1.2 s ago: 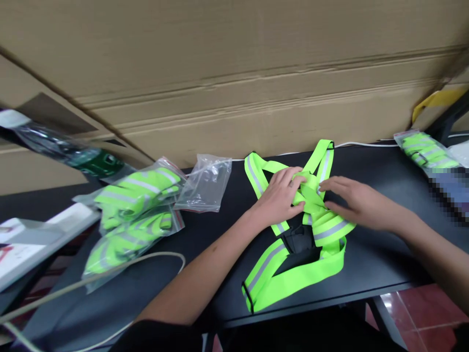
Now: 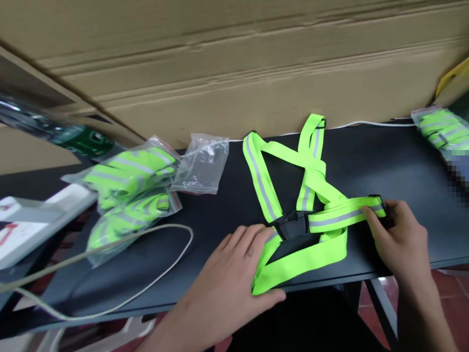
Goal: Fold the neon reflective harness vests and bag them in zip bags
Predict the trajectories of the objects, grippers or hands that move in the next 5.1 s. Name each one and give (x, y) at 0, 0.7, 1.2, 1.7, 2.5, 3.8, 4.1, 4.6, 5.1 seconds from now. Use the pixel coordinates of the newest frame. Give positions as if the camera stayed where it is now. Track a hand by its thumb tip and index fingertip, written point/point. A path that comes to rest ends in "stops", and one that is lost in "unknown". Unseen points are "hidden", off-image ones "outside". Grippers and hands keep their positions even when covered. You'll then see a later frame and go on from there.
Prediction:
neon reflective harness vest: (300, 205) (307, 202) (308, 200) (309, 197) (307, 195) (306, 203) stops
left hand: (282, 288)/(279, 234) (304, 277)/(312, 257) (289, 239)/(285, 221) (293, 243)/(299, 230) (296, 249)/(306, 233) (315, 263)/(324, 233) (319, 264)/(329, 233) (323, 264)/(326, 235) (334, 276)/(331, 238)
right hand: (365, 208)/(376, 208) (370, 208)/(395, 192) (340, 244)/(333, 244) (309, 261)/(313, 244) (333, 244)/(319, 235) unknown

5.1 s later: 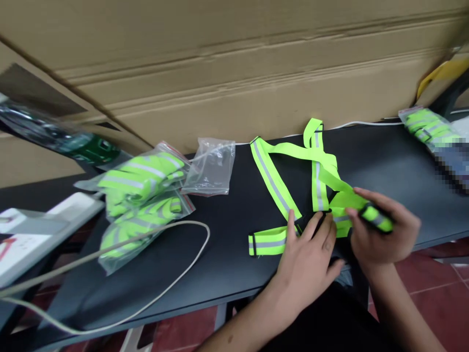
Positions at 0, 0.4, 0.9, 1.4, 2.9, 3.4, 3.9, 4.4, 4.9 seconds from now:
left hand: (345, 258)/(338, 225) (324, 256)/(330, 232) (300, 255)/(308, 247) (266, 258)/(264, 235) (335, 241)/(337, 212) (344, 243)/(337, 215) (341, 243)/(335, 216) (339, 245)/(335, 218) (330, 245)/(333, 217)
right hand: (348, 205)/(363, 195) (333, 230)/(317, 217) (318, 243)/(303, 233) (325, 246)/(308, 234) (332, 182)/(335, 176) (320, 178)/(321, 179) (314, 175)/(317, 182) (316, 185)/(312, 178) (325, 206)/(313, 182)

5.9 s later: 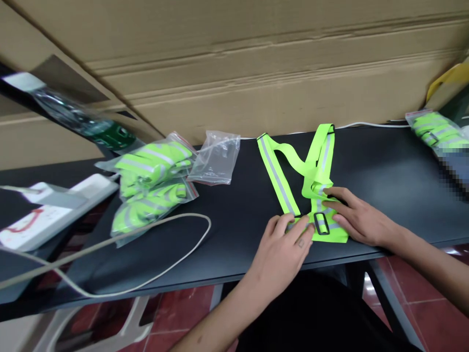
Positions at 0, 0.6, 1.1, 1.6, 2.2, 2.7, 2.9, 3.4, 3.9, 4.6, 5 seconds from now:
neon reflective harness vest: (308, 190) (308, 189) (308, 191) (308, 187) (299, 177) (298, 176) (299, 174) (303, 173) (303, 174) (304, 174) (300, 168)
left hand: (312, 240)/(314, 226) (311, 240)/(314, 226) (310, 244)/(315, 228) (302, 227)/(310, 219) (302, 190)/(295, 190) (312, 219)/(306, 193) (309, 211)/(305, 195) (308, 207)/(305, 190) (308, 209)/(306, 193) (308, 205)/(308, 191) (301, 169)/(293, 178)
right hand: (334, 215)/(321, 204) (324, 191)/(326, 188) (335, 245)/(321, 214) (325, 234)/(319, 214) (312, 182)/(312, 185) (308, 187)/(302, 181) (312, 201)/(302, 184) (316, 216)/(312, 188) (324, 207)/(318, 194) (327, 206)/(311, 195) (311, 161)/(314, 172)

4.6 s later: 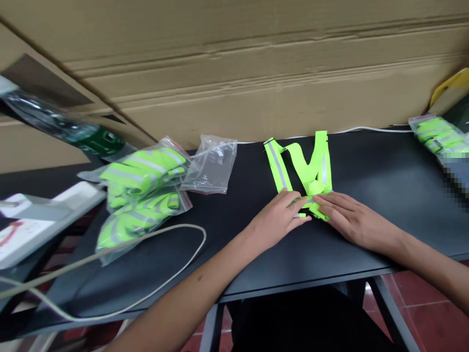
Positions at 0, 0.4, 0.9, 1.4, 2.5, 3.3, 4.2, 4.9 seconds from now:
neon reflective harness vest: (306, 184) (302, 177) (303, 172) (302, 177) (300, 172) (302, 175) (307, 165) (306, 162)
left hand: (310, 218)/(310, 201) (302, 178)/(294, 187) (308, 199)/(295, 190) (293, 183)/(290, 192) (299, 185)/(302, 167) (299, 174)/(306, 170) (316, 157)/(298, 166) (299, 155)/(299, 152)
right hand: (330, 218)/(314, 207) (314, 170)/(316, 181) (308, 169)/(313, 172) (301, 208)/(303, 193) (302, 196)/(303, 161) (310, 178)/(305, 168) (310, 159)/(312, 167) (306, 150)/(315, 158)

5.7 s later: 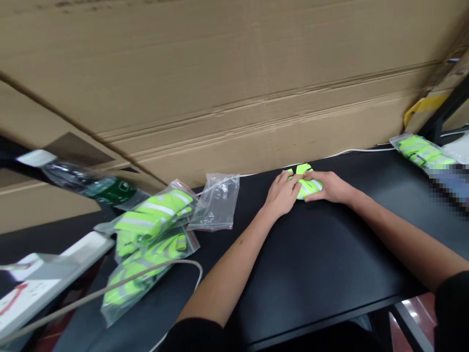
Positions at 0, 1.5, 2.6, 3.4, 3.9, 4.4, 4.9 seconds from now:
neon reflective harness vest: (302, 184) (299, 177) (299, 179) (309, 170) (305, 171) (315, 184) (324, 197)
left hand: (299, 183)/(302, 176) (308, 190)/(298, 164) (298, 186)/(303, 172) (303, 180)/(305, 162) (303, 180)/(301, 160) unknown
right hand: (304, 196)/(302, 182) (301, 164)/(297, 166) (302, 169)/(294, 166) (320, 155)/(313, 160) (319, 154)/(300, 160) unknown

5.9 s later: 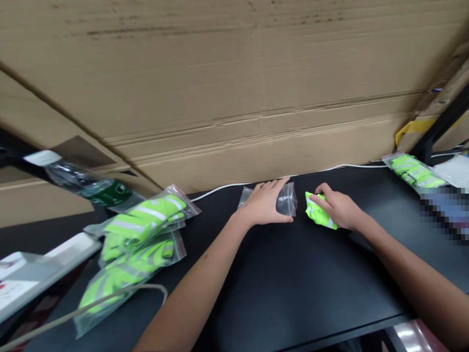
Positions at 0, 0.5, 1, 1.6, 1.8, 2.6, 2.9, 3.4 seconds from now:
neon reflective harness vest: (321, 210) (315, 217) (318, 221) (314, 221) (309, 221) (301, 219) (287, 219) (274, 218)
clear plastic zip bag: (268, 200) (272, 213) (276, 218) (274, 224) (272, 228) (273, 228) (276, 225) (276, 223)
left hand: (291, 219)/(290, 177) (303, 230)/(304, 190) (304, 229)/(308, 198) (307, 232)/(305, 196) (308, 232)/(305, 200) (307, 230)/(304, 201) (309, 228)/(309, 202) (307, 225)/(308, 199)
right hand: (311, 196)/(317, 197) (304, 203)/(313, 202) (308, 206)/(316, 199) (307, 211)/(305, 203) (305, 213)/(305, 205) (303, 210)/(305, 209) (300, 215)/(299, 213) (305, 218)/(305, 217)

